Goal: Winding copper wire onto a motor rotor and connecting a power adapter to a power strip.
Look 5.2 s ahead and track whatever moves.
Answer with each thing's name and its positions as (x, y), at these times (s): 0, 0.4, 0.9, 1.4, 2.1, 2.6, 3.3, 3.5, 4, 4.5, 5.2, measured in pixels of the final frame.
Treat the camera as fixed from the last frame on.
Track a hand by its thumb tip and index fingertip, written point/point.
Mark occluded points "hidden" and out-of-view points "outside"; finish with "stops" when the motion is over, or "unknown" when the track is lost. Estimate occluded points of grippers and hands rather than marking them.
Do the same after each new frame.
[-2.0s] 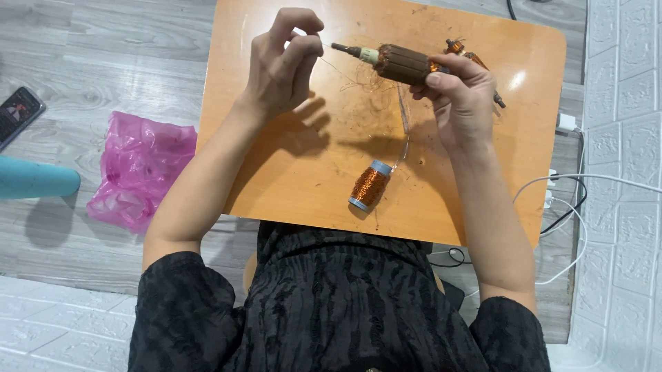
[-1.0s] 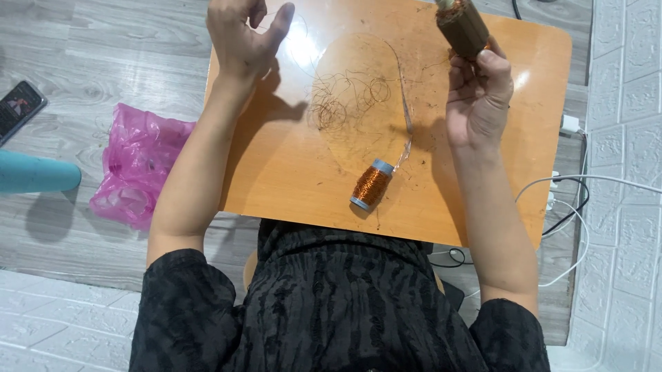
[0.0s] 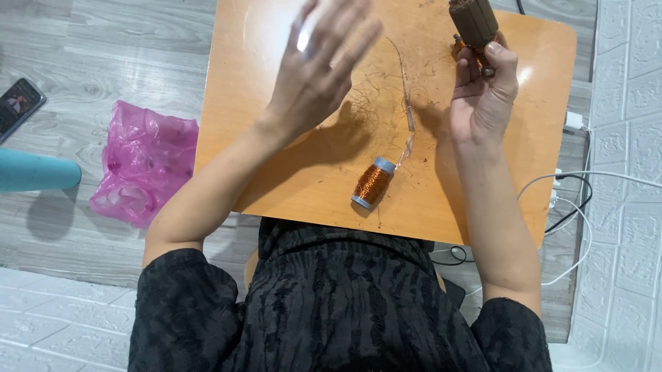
brown motor rotor with little copper winding: (474, 21) (475, 21) (472, 21) (490, 21) (504, 21) (431, 56) (425, 59) (414, 63) (390, 71) (388, 68) (372, 76)
tangle of loose thin copper wire: (362, 103) (370, 111) (354, 108) (344, 112) (335, 109) (330, 105) (323, 113) (331, 113) (345, 121) (339, 121) (347, 127)
left hand: (345, 49)/(379, 27) (369, 104)/(378, 99) (368, 99)/(359, 104) (354, 116)/(335, 94) (354, 96)/(366, 34) (351, 89)/(361, 16) (325, 85)/(362, 12) (331, 87)/(370, 21) (343, 85)/(391, 50) (369, 89)/(372, 32) (342, 91)/(374, 49)
right hand: (495, 49)/(494, 29) (496, 49)/(496, 29) (493, 52)/(494, 30) (508, 49)/(509, 33) (521, 49)/(517, 30) (460, 75)/(466, 54) (451, 77)/(461, 59) (438, 79)/(448, 61) (408, 88)/(420, 68) (407, 88)/(420, 69) (392, 99)/(401, 77)

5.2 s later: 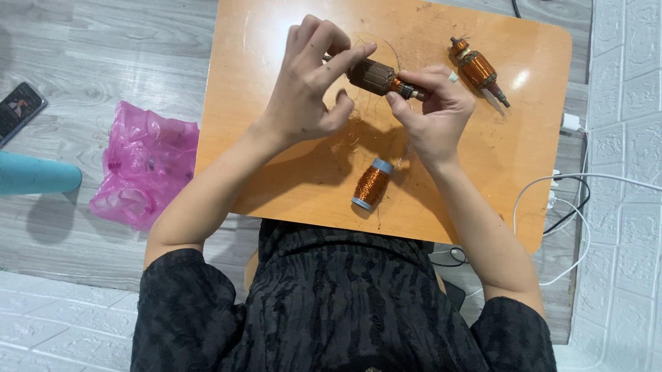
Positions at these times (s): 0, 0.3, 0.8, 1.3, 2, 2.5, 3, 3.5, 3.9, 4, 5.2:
brown motor rotor with little copper winding: (372, 75) (373, 76) (364, 86) (351, 84) (350, 76) (349, 79) (354, 67) (344, 59) (305, 29) (294, 16) (276, 15)
tangle of loose thin copper wire: (348, 126) (343, 124) (344, 129) (347, 123) (342, 116) (344, 118) (344, 124) (355, 105) (360, 103) (366, 110) (350, 124)
left hand: (343, 90)/(375, 48) (362, 94)/(382, 53) (384, 112)/(382, 70) (372, 101)/(376, 75) (348, 95)/(361, 64) (340, 90)/(361, 67) (341, 67)/(360, 44) (361, 81)/(365, 48) (332, 29)/(328, 6) (310, 15)/outside outside
right hand: (392, 98)/(401, 76) (393, 96)/(402, 76) (381, 103)/(389, 82) (394, 101)/(396, 73) (373, 101)/(371, 94) (373, 108)/(372, 112) (366, 113)/(367, 120) (405, 93)/(406, 94) (416, 102)/(416, 98) (430, 100)/(428, 97) (369, 114)/(392, 61)

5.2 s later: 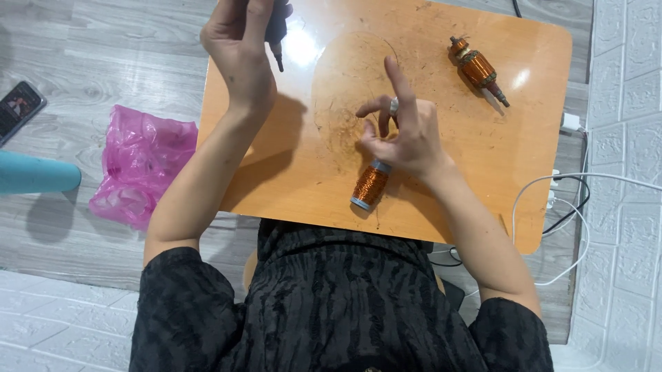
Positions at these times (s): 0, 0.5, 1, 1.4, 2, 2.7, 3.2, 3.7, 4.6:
brown motor rotor with little copper winding: (275, 19) (227, 7) outside outside outside (320, 42) (326, 57) (337, 61) (341, 68)
tangle of loose thin copper wire: (349, 126) (359, 123) (386, 92) (420, 86) (418, 120) (407, 116) (407, 111) (384, 127) (383, 126)
right hand: (367, 116)/(391, 64) (367, 109)/(366, 104) (427, 82)/(421, 55) (473, 70)/(471, 63) (493, 71)/(492, 69) (457, 81)/(469, 56) (463, 84)/(468, 67) (445, 100)/(446, 86) (448, 107)/(456, 89)

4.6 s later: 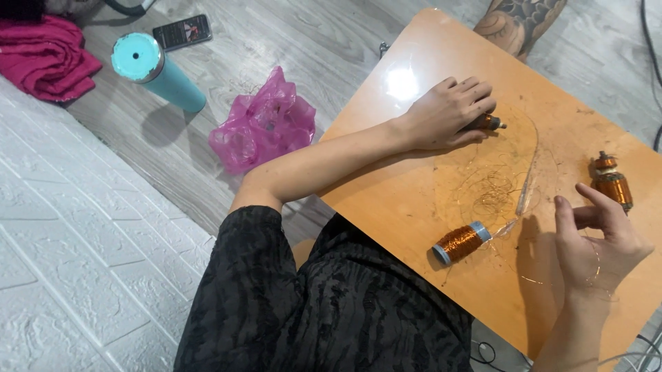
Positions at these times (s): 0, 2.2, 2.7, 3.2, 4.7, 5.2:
brown motor rotor with little copper winding: (478, 121) (447, 143) (453, 147) (450, 145) (489, 164) (478, 159)
left hand: (486, 137)/(484, 109) (451, 164)/(469, 129) (454, 166)/(477, 131) (457, 161)/(475, 130) (505, 177)/(521, 154) (499, 169)/(510, 148)

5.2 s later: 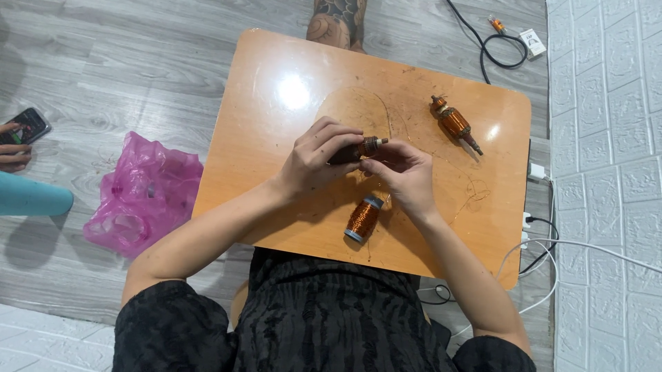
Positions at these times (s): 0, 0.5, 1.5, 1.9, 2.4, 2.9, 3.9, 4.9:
brown motor rotor with little copper winding: (348, 153) (335, 129) (333, 128) (334, 129) (317, 137) (348, 146) (328, 145) (327, 148)
left hand: (367, 155)/(363, 136) (363, 145)/(350, 120) (347, 142)/(347, 116) (351, 141)/(345, 120) (337, 147)/(331, 129) (352, 157)/(350, 134) (336, 155)/(335, 127) (336, 157)/(337, 124)
right hand: (362, 165)/(372, 145) (397, 197)/(400, 187) (504, 353)/(497, 332) (435, 322)/(439, 330) (421, 335)/(416, 333) (387, 203)/(381, 188) (363, 192)/(348, 159) (431, 355)/(436, 358)

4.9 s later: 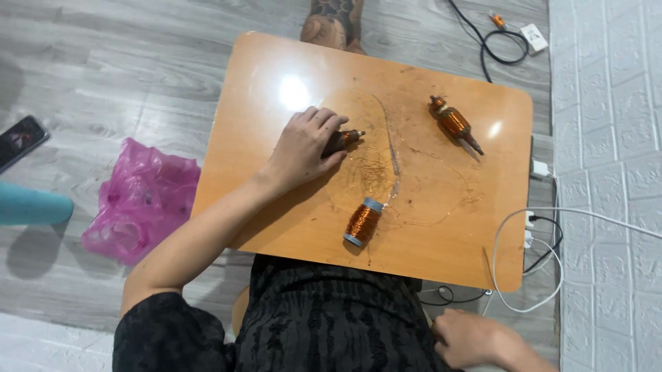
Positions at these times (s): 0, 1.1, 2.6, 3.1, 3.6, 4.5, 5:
brown motor rotor with little copper winding: (335, 143) (337, 135) (334, 127) (328, 124) (332, 124) (329, 127) (327, 127)
left hand: (344, 152)/(345, 118) (347, 143)/(349, 117) (344, 133)/(347, 107) (336, 129)/(341, 105) stops
right hand: (445, 346)/(449, 349) (430, 315)/(436, 303) (531, 295)/(526, 285) (530, 293)/(524, 280) (522, 294)/(524, 280) (508, 262)/(528, 291) (508, 262)/(530, 289)

